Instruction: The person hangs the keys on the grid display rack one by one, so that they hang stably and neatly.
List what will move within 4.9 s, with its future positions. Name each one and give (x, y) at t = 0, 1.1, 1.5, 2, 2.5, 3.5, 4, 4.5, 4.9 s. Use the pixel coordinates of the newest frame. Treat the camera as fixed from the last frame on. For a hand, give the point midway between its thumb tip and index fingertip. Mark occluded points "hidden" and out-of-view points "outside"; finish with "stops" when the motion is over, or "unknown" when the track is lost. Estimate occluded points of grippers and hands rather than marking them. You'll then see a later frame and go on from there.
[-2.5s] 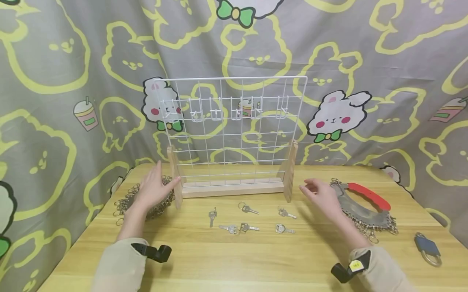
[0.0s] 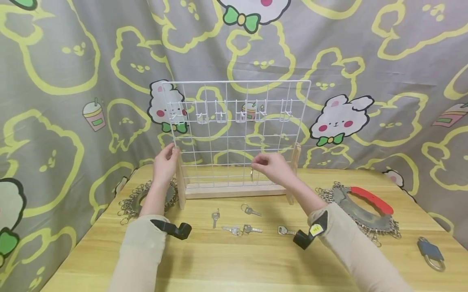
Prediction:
silver key with ring: (252, 173) (174, 144) (170, 134) (173, 129) stops
right hand: (251, 166) (173, 136) (169, 125) (172, 118) (174, 120) (214, 149) (237, 177) (226, 205) (220, 212)

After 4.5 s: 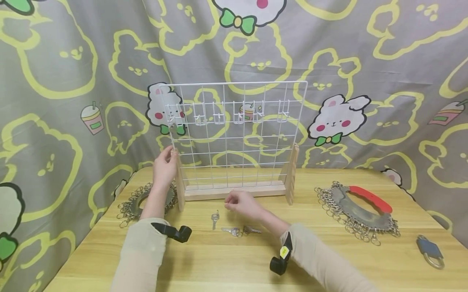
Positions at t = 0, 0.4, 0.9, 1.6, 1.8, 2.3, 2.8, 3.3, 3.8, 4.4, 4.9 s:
silver key with ring: (215, 220) (215, 220) (215, 219) (220, 203) (220, 196) (220, 175) (209, 149) (200, 133) (197, 129) stops
right hand: (225, 206) (219, 213) (218, 216) (219, 201) (219, 192) (217, 165) (206, 141) (198, 125) (195, 119) stops

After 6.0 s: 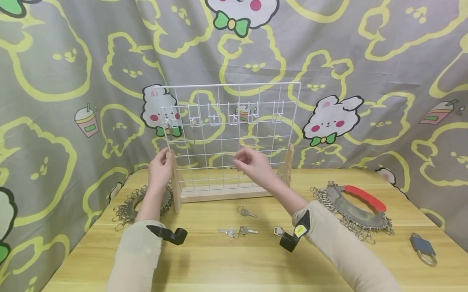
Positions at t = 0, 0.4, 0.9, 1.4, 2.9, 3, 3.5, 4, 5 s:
silver key with ring: (246, 213) (246, 213) (246, 213) (246, 213) (245, 203) (245, 201) (239, 183) (232, 158) (217, 133)
right hand: (234, 161) (246, 182) (245, 198) (241, 206) (244, 198) (244, 196) (239, 176) (231, 148) (216, 121)

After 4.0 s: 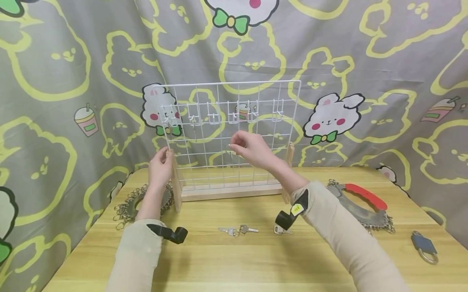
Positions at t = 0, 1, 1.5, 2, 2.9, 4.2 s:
silver key with ring: (232, 157) (217, 132) stops
right hand: (231, 147) (216, 120) (216, 116) (217, 119) (236, 180) (242, 234)

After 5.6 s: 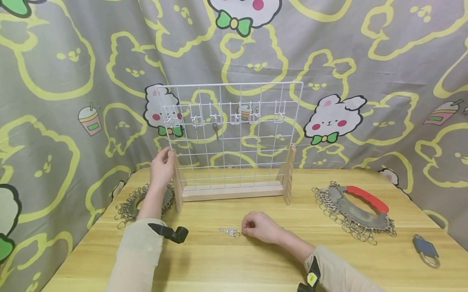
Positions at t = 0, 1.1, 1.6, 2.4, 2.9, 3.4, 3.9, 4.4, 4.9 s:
silver key with ring: (245, 231) (253, 189) (249, 166) (244, 133) (241, 128) (239, 127) stops
right hand: (244, 234) (253, 184) (249, 155) (243, 122) (241, 117) (239, 116) (241, 127) (246, 165) (242, 200)

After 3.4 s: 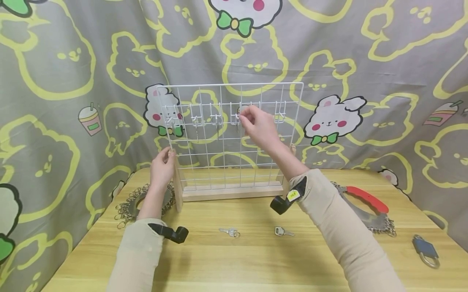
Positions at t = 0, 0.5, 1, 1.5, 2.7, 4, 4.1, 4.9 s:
silver key with ring: (230, 232) (230, 232) (230, 232) (230, 232) (230, 232) (237, 226) (243, 222) (260, 187)
right hand: (240, 117) (242, 127) (246, 165) (243, 200) (239, 235) (243, 224) (246, 220) (261, 182)

